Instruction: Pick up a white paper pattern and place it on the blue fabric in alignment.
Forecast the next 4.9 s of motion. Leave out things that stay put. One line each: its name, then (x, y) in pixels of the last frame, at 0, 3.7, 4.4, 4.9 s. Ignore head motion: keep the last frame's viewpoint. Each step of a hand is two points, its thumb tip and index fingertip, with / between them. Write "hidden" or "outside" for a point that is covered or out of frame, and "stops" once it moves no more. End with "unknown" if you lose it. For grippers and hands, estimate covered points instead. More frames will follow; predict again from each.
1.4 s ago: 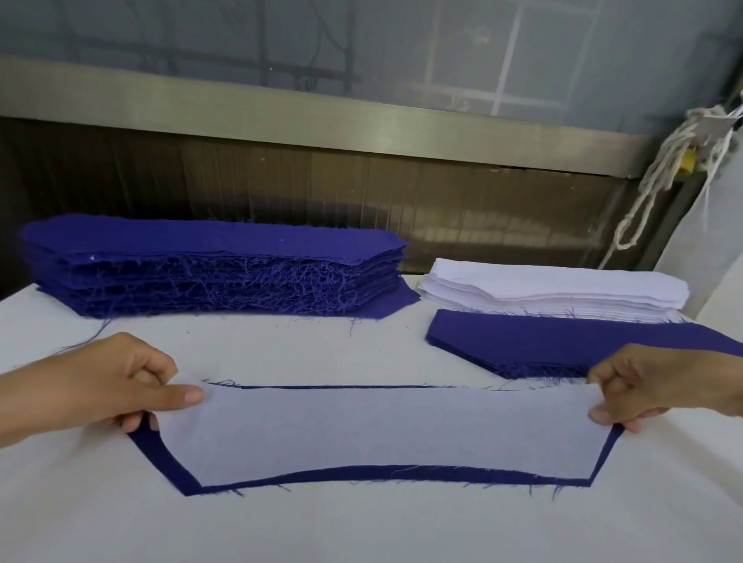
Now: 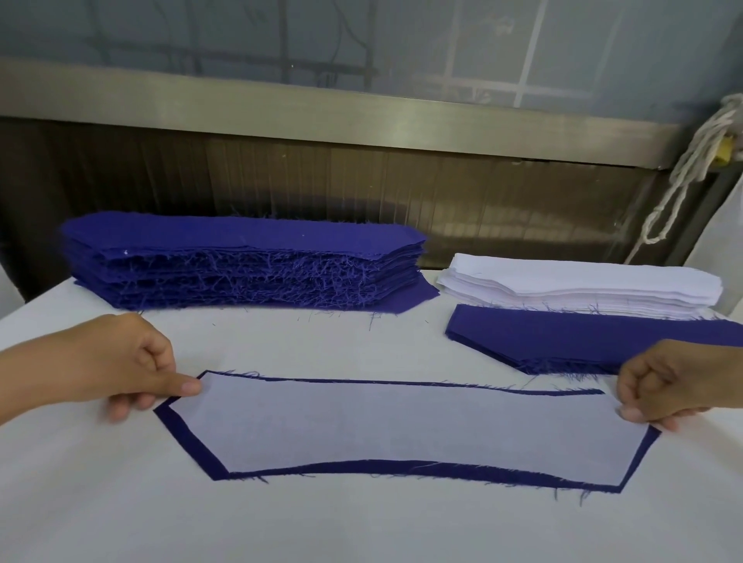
white paper pattern: (409, 424) (382, 418) (422, 428) (422, 428)
right hand: (612, 406)/(620, 404) (603, 395)/(601, 389) (596, 328)/(601, 341) (727, 279)/(715, 287)

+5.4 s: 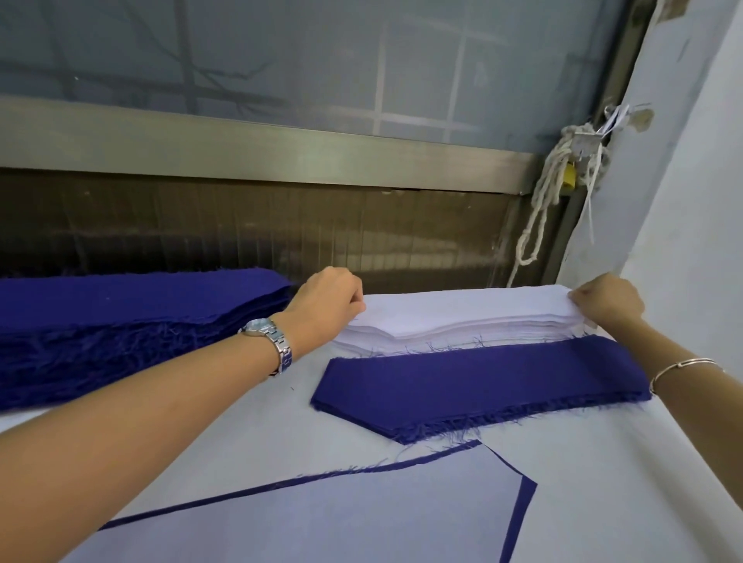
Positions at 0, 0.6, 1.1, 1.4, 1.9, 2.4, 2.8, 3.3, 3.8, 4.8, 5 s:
white paper pattern: (467, 305) (463, 305) (467, 302) (467, 302) (468, 285) (411, 323) (284, 439) (231, 540) outside (234, 561) outside
left hand: (360, 300)/(355, 305) (363, 300)/(359, 303) (365, 303)/(359, 301) (365, 302)/(357, 282) (362, 264)/(350, 268) (242, 299)/(240, 313) outside outside outside outside outside
right hand: (574, 294)/(585, 307) (573, 295)/(574, 301) (578, 289)/(586, 268) (587, 294)/(581, 286) (592, 275)/(595, 271) (563, 297)/(567, 295) (513, 357)/(514, 354) (489, 460)/(492, 436) (494, 491)/(505, 462) (487, 466)/(499, 457) (486, 469)/(492, 460)

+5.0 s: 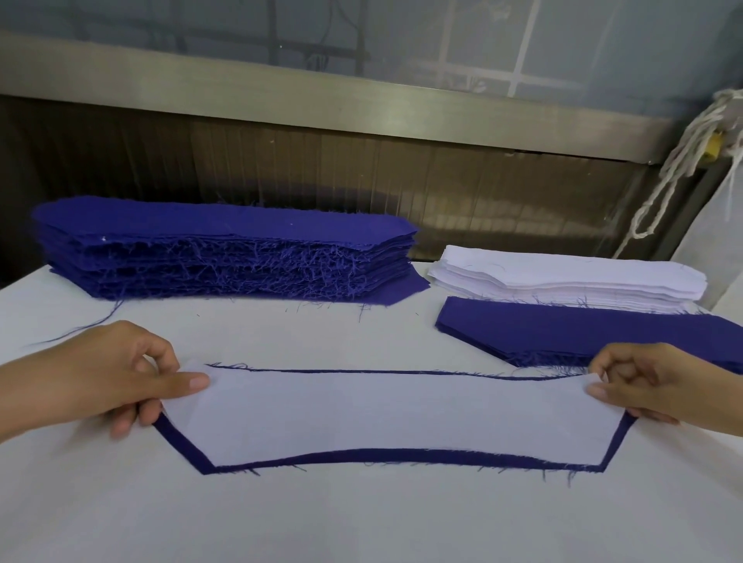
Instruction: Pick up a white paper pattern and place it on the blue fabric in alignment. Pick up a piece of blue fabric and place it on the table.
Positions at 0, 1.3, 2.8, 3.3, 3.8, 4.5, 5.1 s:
blue fabric piece: (228, 222) (228, 222) (248, 221) (253, 213) (256, 196) (384, 278) (402, 411)
left hand: (214, 391)/(167, 399) (178, 283)/(151, 296) (211, 213)/(198, 208) (209, 215)/(211, 178) (117, 162)/(109, 146) (183, 250)/(197, 240) (193, 373)/(198, 371)
right hand: (592, 394)/(595, 391) (593, 341)/(586, 351) (400, 212)/(405, 209) (412, 206)/(413, 204) (434, 178)/(435, 174) (595, 269)/(585, 267) (600, 379)/(605, 383)

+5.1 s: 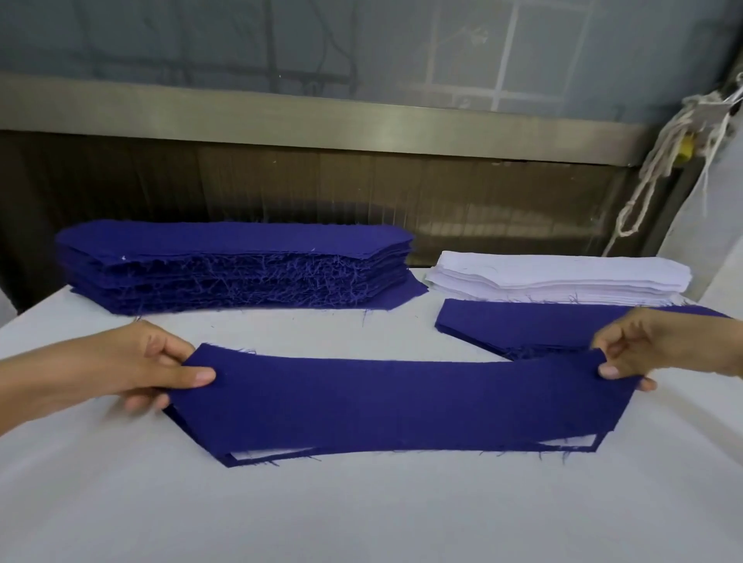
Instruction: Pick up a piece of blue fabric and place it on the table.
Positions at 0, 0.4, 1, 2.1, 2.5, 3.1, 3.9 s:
left hand: (213, 377)/(215, 378) (217, 386)/(190, 405) (217, 391)/(165, 408) (209, 384)/(199, 374) (207, 385)/(207, 368) (206, 393)/(185, 387) (204, 393)/(181, 387)
right hand: (592, 369)/(598, 373) (593, 376)/(596, 381) (593, 384)/(604, 378) (593, 383)/(594, 378) (589, 384)/(587, 379) (589, 388)/(590, 382) (597, 383)/(607, 381)

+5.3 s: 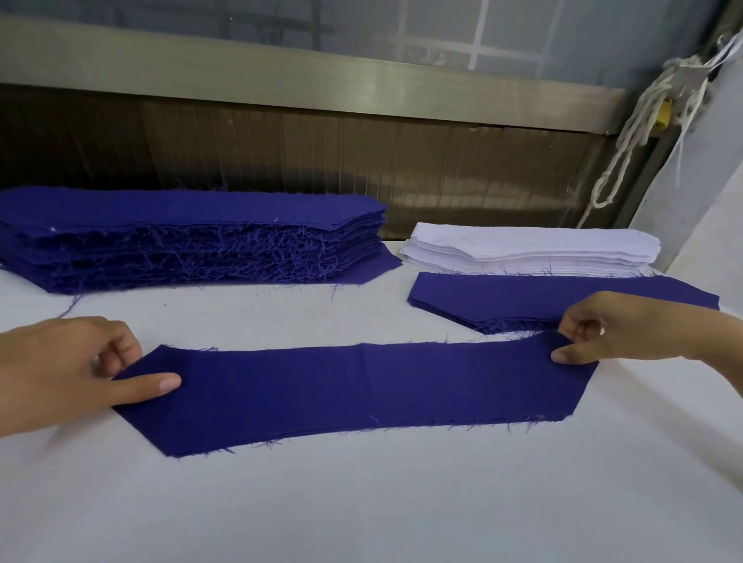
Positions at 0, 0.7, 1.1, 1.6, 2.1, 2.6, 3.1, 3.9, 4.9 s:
blue fabric piece: (366, 387) (367, 388) (381, 365) (495, 286) (574, 276) (576, 291) (571, 291) (554, 293) (554, 293)
left hand: (140, 362)/(126, 348) (171, 355)/(166, 376) (161, 374)/(177, 365) (316, 283)/(319, 293) (431, 269)/(426, 271) (444, 282)/(433, 286) (436, 282)/(423, 296) (419, 261)/(400, 265) (124, 191)/(125, 185)
right hand: (549, 358)/(575, 354) (555, 345)/(594, 365) (581, 341)/(574, 346) (639, 279)/(645, 283) (698, 263)/(722, 267) (693, 289)/(718, 294) (691, 295)/(722, 302) (670, 263)/(682, 248) (364, 196)/(368, 197)

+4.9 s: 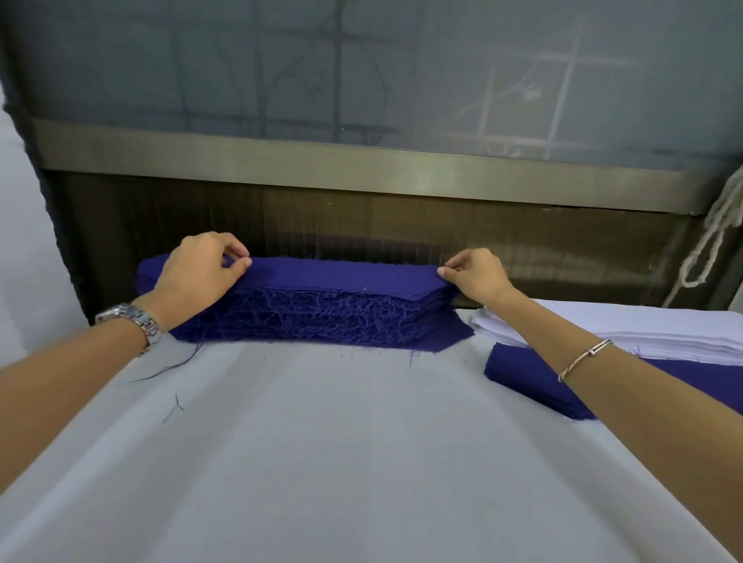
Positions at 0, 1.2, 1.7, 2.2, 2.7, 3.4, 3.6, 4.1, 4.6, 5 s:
blue fabric piece: (302, 275) (308, 272) (314, 266) (326, 246) (409, 303) (460, 460) stops
left hand: (246, 260)/(246, 255) (256, 270)/(261, 246) (253, 263)/(253, 243) (224, 216)/(224, 205) (287, 255)/(295, 261) (316, 398)/(296, 415) (318, 410)/(292, 416) (307, 417)/(280, 394) (454, 354)/(443, 348) (531, 316)/(526, 311)
right hand: (440, 268)/(443, 268) (452, 256)/(451, 256) (461, 251)/(457, 247) (491, 232)/(485, 225) (601, 301)/(599, 307) (667, 447)/(680, 442) (664, 446)/(679, 444) (666, 452)/(678, 448) (667, 340)/(677, 361) (740, 327)/(742, 337)

